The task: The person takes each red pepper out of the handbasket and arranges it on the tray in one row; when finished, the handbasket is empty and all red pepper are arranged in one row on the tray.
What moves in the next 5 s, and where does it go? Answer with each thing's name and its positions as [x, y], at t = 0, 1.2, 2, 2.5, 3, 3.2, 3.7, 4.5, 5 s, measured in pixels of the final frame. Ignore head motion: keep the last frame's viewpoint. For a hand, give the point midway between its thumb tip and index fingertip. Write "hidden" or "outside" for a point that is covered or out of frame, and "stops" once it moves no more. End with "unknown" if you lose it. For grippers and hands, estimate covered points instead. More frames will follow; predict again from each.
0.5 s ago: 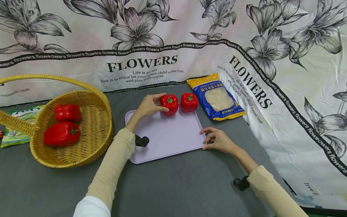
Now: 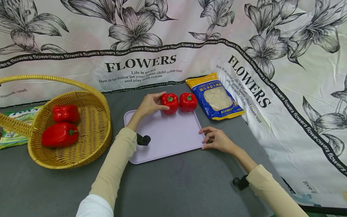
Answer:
left hand: [171, 100] [171, 102] [170, 101] [167, 99] [161, 102] [155, 104] [144, 111] [116, 125] [82, 127]

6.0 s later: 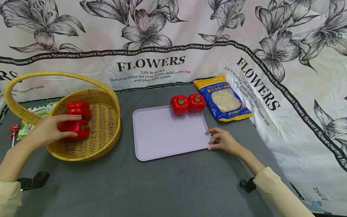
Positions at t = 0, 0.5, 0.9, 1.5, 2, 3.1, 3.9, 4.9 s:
red bell pepper: [75, 130] [75, 129] [76, 130] [84, 133] [86, 131] [97, 132] [93, 123] [109, 121]
left hand: [84, 126] [82, 126] [83, 127] [93, 130] [92, 131] [100, 131] [94, 120] [111, 118]

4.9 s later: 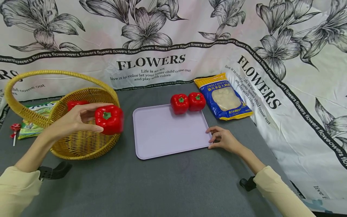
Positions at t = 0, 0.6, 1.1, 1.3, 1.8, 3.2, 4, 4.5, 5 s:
red bell pepper: [109, 119] [129, 118] [144, 115] [149, 114] [159, 114] [162, 106] stops
left hand: [111, 117] [131, 116] [146, 112] [152, 110] [162, 111] [164, 104] stops

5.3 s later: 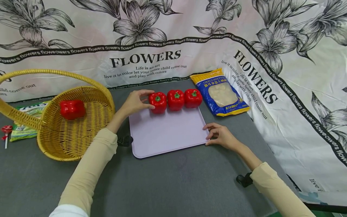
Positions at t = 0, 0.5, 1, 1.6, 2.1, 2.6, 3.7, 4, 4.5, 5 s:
red bell pepper: [73, 109] [73, 109] [73, 109] [73, 109] [73, 109] [73, 109] [73, 109] [73, 109] [69, 121] [74, 121]
left hand: [158, 101] [160, 99] [159, 99] [155, 100] [150, 103] [141, 112] [73, 92] [73, 92] [75, 106] [81, 114]

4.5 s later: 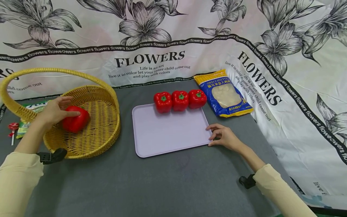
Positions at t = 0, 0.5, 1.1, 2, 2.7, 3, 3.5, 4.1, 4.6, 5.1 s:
red bell pepper: [75, 119] [79, 120] [90, 117] [89, 118] [84, 115] [83, 116] [91, 119] [112, 120] [130, 118] [140, 111]
left hand: [80, 105] [86, 113] [96, 113] [98, 113] [92, 111] [90, 112] [98, 114] [121, 116] [139, 115] [149, 108]

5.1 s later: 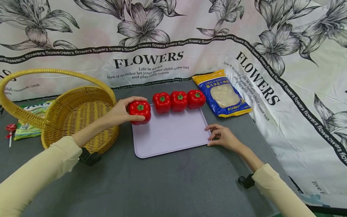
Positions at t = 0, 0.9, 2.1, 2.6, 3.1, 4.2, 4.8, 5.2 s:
red bell pepper: [139, 112] [143, 114] [143, 114] [144, 112] [145, 109] [146, 109] stops

